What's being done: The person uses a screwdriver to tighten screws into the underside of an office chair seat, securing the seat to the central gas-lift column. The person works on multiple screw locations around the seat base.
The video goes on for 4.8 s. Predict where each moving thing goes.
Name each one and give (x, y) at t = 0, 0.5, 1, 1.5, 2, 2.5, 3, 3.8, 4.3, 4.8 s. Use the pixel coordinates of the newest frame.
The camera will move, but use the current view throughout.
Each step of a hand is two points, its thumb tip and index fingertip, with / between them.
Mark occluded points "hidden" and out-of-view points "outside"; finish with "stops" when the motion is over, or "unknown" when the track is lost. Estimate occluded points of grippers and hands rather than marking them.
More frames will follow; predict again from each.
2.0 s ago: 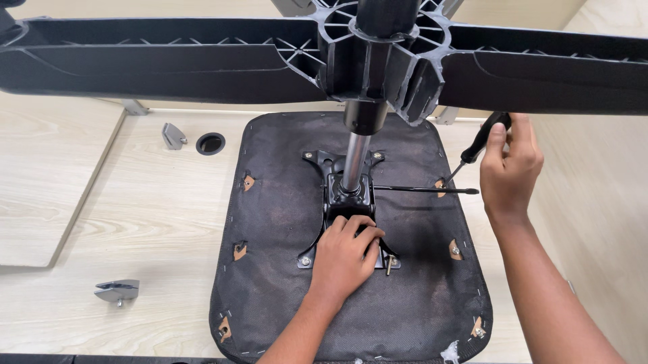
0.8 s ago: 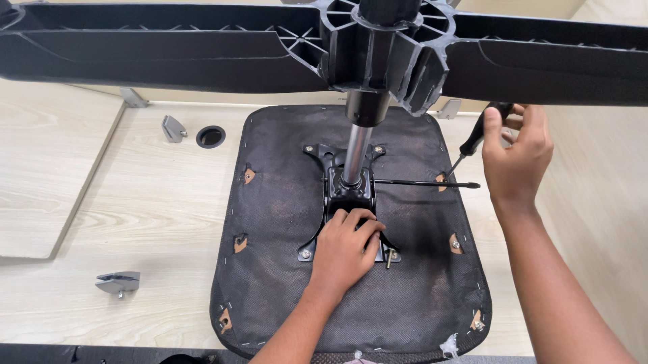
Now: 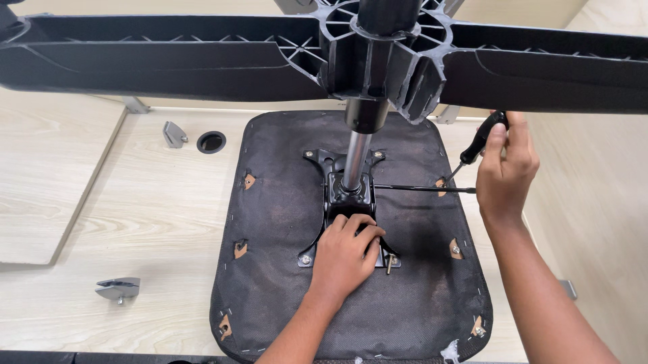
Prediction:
right hand: (494, 126)/(499, 110) (497, 127)/(506, 112) (488, 127)/(504, 112) (491, 125)/(501, 111) (490, 119)/(500, 107) (500, 119)/(503, 115) (494, 124)/(500, 113) (484, 119)/(502, 110) (487, 120)/(506, 111) (507, 129)/(509, 115)

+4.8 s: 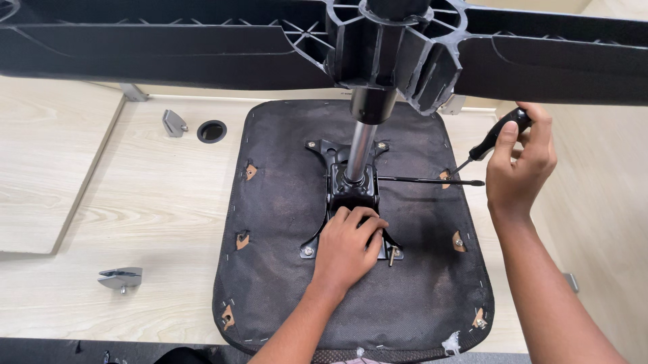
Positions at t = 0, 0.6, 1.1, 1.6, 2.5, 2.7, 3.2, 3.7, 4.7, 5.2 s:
black-handled screwdriver: (484, 147) (485, 144) (480, 146) (484, 144) (443, 192) (342, 218) (291, 251) (270, 284) (232, 303) (229, 301)
small metal screw: hidden hidden hidden (344, 273) (295, 252) (277, 254) (275, 261) hidden hidden hidden
left hand: (379, 231)/(381, 226) (380, 232)/(382, 227) (379, 232)/(380, 224) (339, 275)/(330, 261) (290, 258)/(290, 248) (272, 255)/(277, 247) (270, 262)/(277, 259) (226, 229)/(229, 222) (254, 231)/(234, 201) (250, 230)/(234, 203)
right hand: (515, 124)/(518, 110) (521, 121)/(517, 115) (507, 120)/(507, 115) (505, 117)/(511, 113) (419, 173)/(463, 152) (324, 222)/(338, 215) (276, 267)/(287, 267) (261, 312)/(266, 306) (229, 332)/(236, 324) (222, 326)/(237, 322)

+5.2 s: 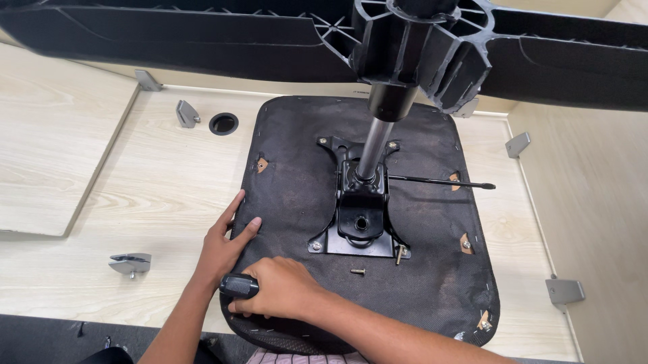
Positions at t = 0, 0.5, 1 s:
black-handled screwdriver: (239, 288) (242, 276) (255, 238)
right hand: (232, 312)/(246, 309) (231, 288)/(249, 288) (241, 223)/(249, 212)

